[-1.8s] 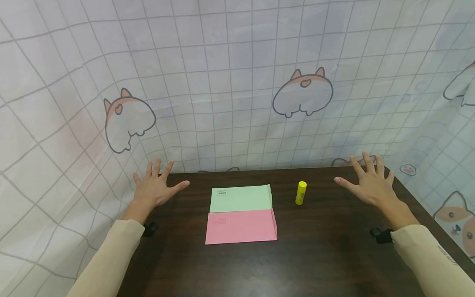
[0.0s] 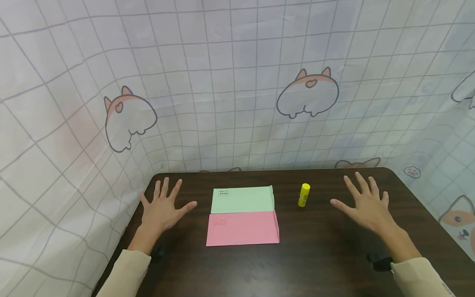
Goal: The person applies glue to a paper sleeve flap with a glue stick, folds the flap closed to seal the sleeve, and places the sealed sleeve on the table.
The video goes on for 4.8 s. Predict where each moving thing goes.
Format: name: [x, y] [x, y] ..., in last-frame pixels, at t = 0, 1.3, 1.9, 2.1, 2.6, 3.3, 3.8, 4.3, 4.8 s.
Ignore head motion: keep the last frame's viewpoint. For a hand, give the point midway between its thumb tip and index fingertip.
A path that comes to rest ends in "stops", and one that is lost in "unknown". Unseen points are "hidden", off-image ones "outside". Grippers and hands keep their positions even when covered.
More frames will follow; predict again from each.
yellow glue stick: [304, 197] [304, 197] [303, 196] [303, 196] [303, 196] [302, 197] [301, 195] [297, 193] [295, 191]
yellow glue stick cap: [306, 187] [306, 187] [305, 187] [306, 187] [305, 187] [306, 188] [305, 185] [301, 182] [298, 180]

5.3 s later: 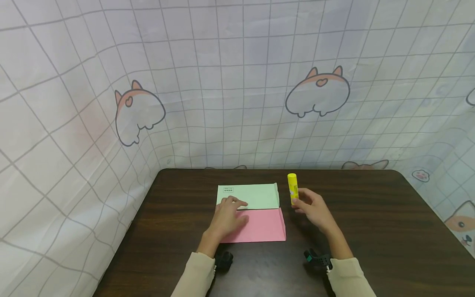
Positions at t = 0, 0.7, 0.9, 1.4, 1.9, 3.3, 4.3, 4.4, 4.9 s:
yellow glue stick: [294, 191] [282, 195] [278, 197] [274, 203] [272, 206] [269, 203] stops
yellow glue stick cap: [292, 178] [273, 187] [268, 191] [262, 199] [259, 202] [255, 201] stops
left hand: [247, 208] [254, 200] [256, 199] [257, 196] [258, 199] [255, 199] stops
right hand: [290, 193] [284, 198] [281, 200] [276, 204] [273, 206] [272, 202] stops

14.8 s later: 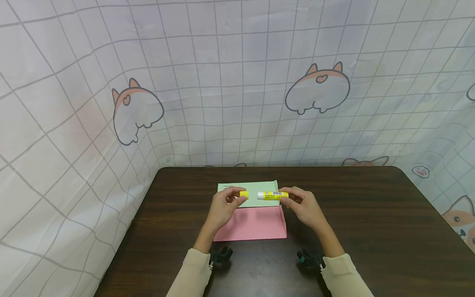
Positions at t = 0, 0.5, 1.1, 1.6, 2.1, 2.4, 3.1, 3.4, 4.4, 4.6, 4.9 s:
yellow glue stick cap: [244, 195] [243, 194] [238, 192] [229, 191] [220, 191] [214, 193] [206, 197] [205, 200] stops
left hand: [246, 193] [244, 192] [239, 190] [231, 187] [220, 188] [216, 189] [210, 193] [210, 197] stops

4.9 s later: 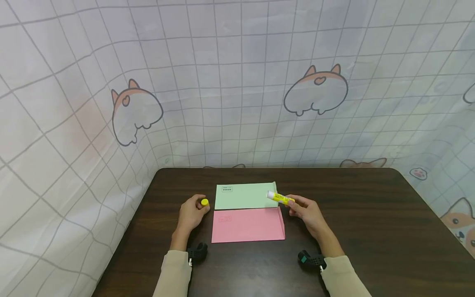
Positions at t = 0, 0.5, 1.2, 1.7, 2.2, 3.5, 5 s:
yellow glue stick: [281, 198] [281, 197] [277, 194] [272, 195] [267, 197] [257, 199] [256, 200]
left hand: [208, 200] [207, 194] [223, 189] [238, 192] [249, 194] stops
right hand: [284, 197] [285, 196] [281, 193] [277, 193] [271, 196] [264, 199] [264, 201]

